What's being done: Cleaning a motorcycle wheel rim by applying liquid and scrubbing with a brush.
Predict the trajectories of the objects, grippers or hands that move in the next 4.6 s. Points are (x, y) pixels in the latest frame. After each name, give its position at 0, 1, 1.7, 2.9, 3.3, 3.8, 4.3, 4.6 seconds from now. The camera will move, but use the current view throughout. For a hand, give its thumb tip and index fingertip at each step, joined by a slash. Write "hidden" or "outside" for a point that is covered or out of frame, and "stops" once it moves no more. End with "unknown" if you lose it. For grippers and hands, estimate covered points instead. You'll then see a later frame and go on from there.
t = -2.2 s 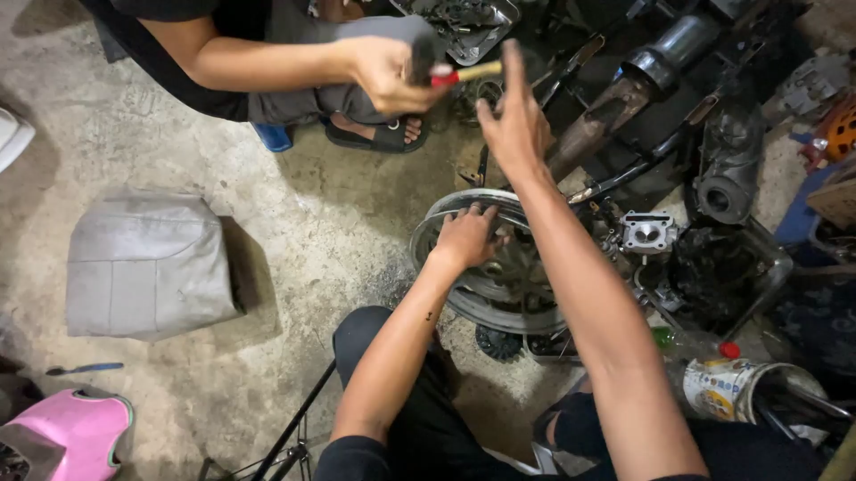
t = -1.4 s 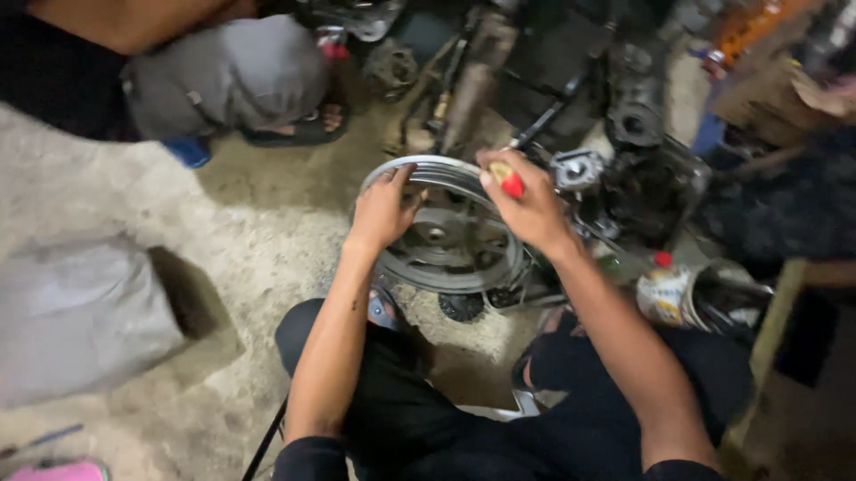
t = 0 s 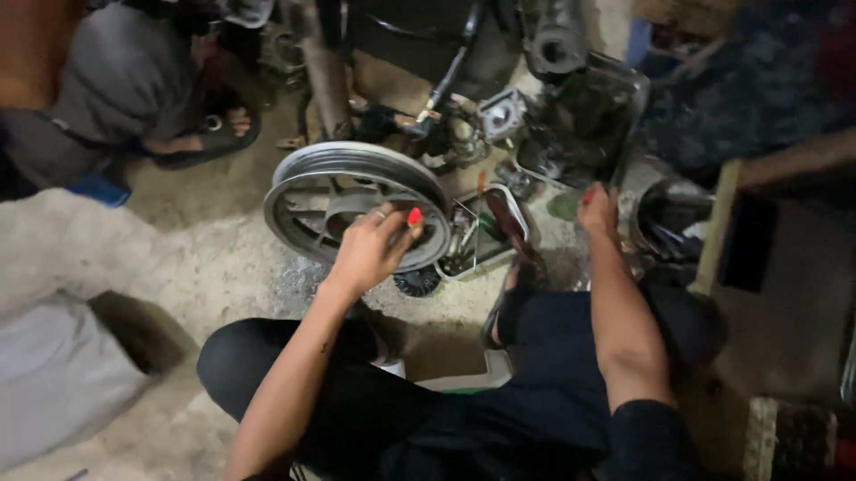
paintbrush with red-tipped wooden handle: (415, 224) (400, 259) (320, 247) (393, 194) (395, 177) (406, 162) (390, 189) (388, 193)
clear plastic bottle with red cap and green liquid: (575, 204) (373, 220) (275, 252) (207, 281) (243, 247) (264, 230) (252, 242) (245, 242)
left hand: (417, 232)/(408, 226) (403, 265)/(396, 254) (320, 257)/(312, 241) (261, 257)/(222, 230) (284, 259)/(220, 197) (297, 252)/(258, 193) (284, 257)/(283, 201) (274, 248)/(283, 201)
right hand: (583, 190)/(593, 187) (393, 199)/(370, 171) (340, 265)/(334, 221) (383, 204)/(382, 198) (385, 187)/(378, 180) (407, 160)/(406, 152) (392, 188)/(385, 179) (388, 193)/(382, 185)

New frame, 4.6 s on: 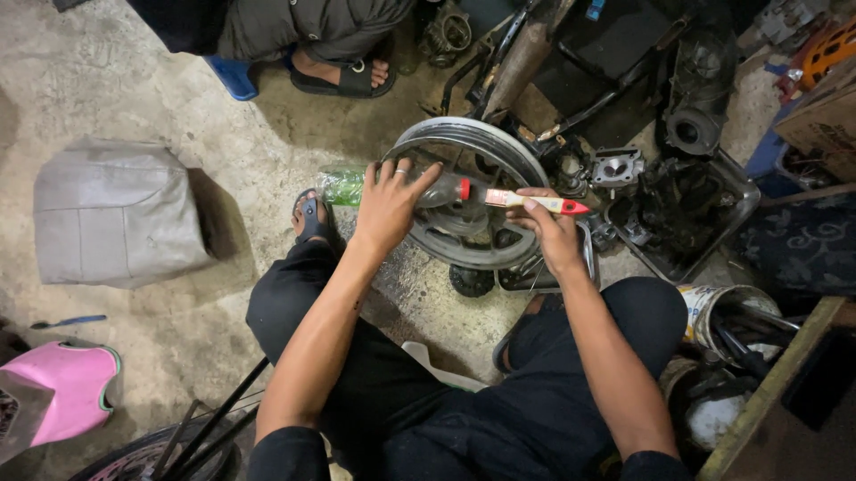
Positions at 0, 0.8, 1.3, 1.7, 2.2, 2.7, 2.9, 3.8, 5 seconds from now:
left hand: (403, 203)/(435, 166) (402, 196)/(435, 171) (400, 192)/(434, 169) (402, 194)/(434, 175) (399, 192)/(429, 169) (403, 196)/(436, 177) (403, 195)/(434, 176) (398, 196)/(428, 175) (402, 210)/(382, 159)

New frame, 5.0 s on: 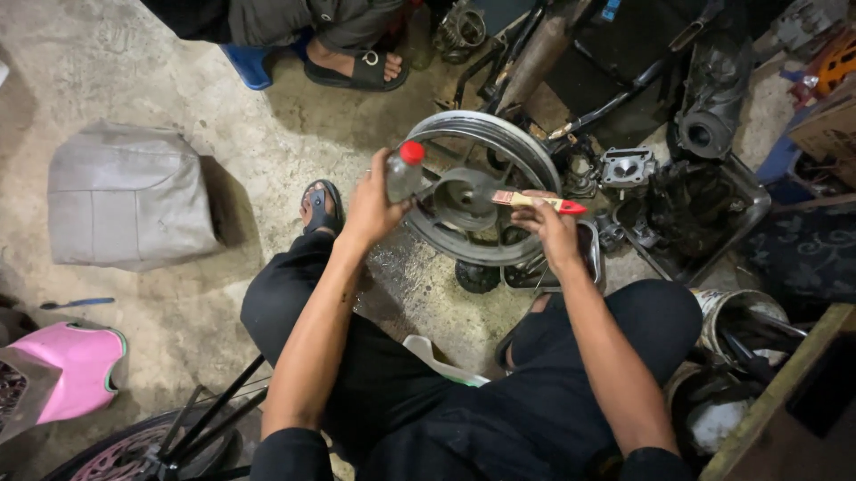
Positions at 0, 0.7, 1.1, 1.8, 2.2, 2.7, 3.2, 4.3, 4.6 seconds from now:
paintbrush with red-tipped wooden handle: (530, 200) (514, 208) (510, 204) (492, 205) (494, 195) (499, 196) (499, 197) (522, 215) (522, 208)
clear plastic bottle with red cap and green liquid: (400, 180) (394, 173) (396, 173) (405, 174) (409, 176) (413, 175) (414, 176) (423, 176) (456, 180)
left hand: (410, 204)/(391, 151) (408, 192)/(382, 135) (410, 193)/(383, 137) (418, 196)/(390, 137) (424, 199)/(394, 141) (426, 199)/(401, 142) (429, 198)/(402, 140) (434, 200)/(412, 141) (467, 205)/(450, 146)
right hand: (537, 200)/(528, 191) (508, 212)/(505, 204) (503, 208)/(502, 196) (488, 206)/(491, 195) (488, 200)/(488, 189) (492, 200)/(492, 189) (492, 202)/(494, 192) (514, 214)/(513, 210) (514, 213)/(514, 207)

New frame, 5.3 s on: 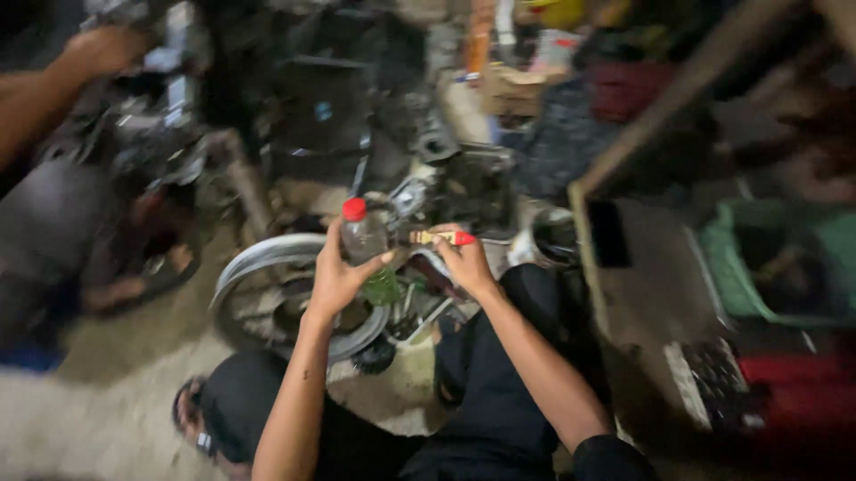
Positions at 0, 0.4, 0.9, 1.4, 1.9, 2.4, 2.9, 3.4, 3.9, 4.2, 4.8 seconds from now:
paintbrush with red-tipped wooden handle: (436, 238) (525, 228) (537, 224) (532, 221) (506, 221) (403, 236) (329, 273) (303, 282) (332, 285) (324, 281) (319, 282)
clear plastic bottle with red cap and green liquid: (368, 254) (448, 237) (451, 232) (445, 230) (425, 231) (319, 260) (207, 312) (191, 323) (200, 321) (208, 315) (208, 311)
left hand: (394, 257)/(354, 211) (476, 248)/(443, 193) (479, 243)/(449, 186) (472, 238)/(442, 182) (457, 241)/(420, 184) (352, 263)/(298, 219) (246, 302)/(167, 276) (230, 322)/(153, 291) (235, 322)/(164, 289) (243, 318)/(172, 285) (242, 316)/(173, 282)
right hand: (437, 241)/(432, 235) (527, 233)/(523, 223) (538, 226)/(535, 218) (534, 225)/(529, 216) (508, 224)/(504, 214) (408, 238)/(402, 233) (331, 275)/(323, 273) (303, 289)/(296, 284) (322, 291)/(322, 287) stops

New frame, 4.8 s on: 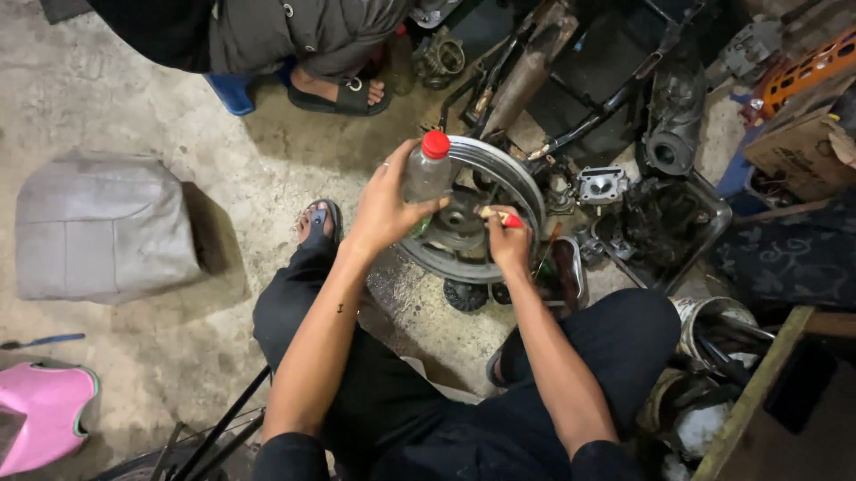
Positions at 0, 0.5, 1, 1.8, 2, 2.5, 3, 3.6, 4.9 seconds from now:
paintbrush with red-tipped wooden handle: (492, 214) (492, 219) (494, 222) (491, 226) (496, 228) (499, 232) (505, 228) (502, 231) (494, 225)
right hand: (493, 217)/(489, 215) (489, 221)/(486, 218) (492, 225)/(490, 220) (485, 230)/(483, 222) (492, 232)/(490, 226) (494, 234)/(493, 226) (498, 230)/(496, 222) (495, 236)/(497, 224) (487, 234)/(486, 223)

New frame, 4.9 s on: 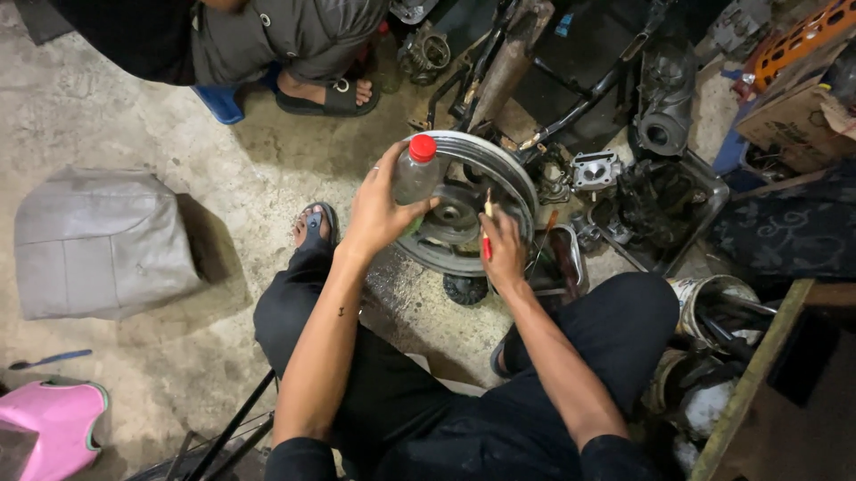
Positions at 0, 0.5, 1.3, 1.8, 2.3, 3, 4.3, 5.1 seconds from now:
paintbrush with red-tipped wooden handle: (488, 219) (483, 221) (484, 214) (432, 190) (496, 213) (479, 209) (481, 211) (507, 246)
clear plastic bottle with red cap and green liquid: (413, 183) (414, 183) (404, 184) (397, 185) (399, 181) (396, 183) (403, 183) (405, 184)
left hand: (436, 203)/(407, 142) (437, 206)/(408, 143) (426, 204)/(395, 141) (417, 202)/(388, 141) (420, 202)/(390, 142) (420, 203)/(387, 143) (425, 203)/(396, 142) (430, 205)/(400, 144)
right hand: (482, 229)/(480, 217) (479, 233)/(477, 221) (479, 222)/(477, 211) (430, 202)/(426, 186) (490, 219)/(487, 206) (476, 222)/(472, 207) (477, 218)/(475, 204) (502, 259)/(505, 242)

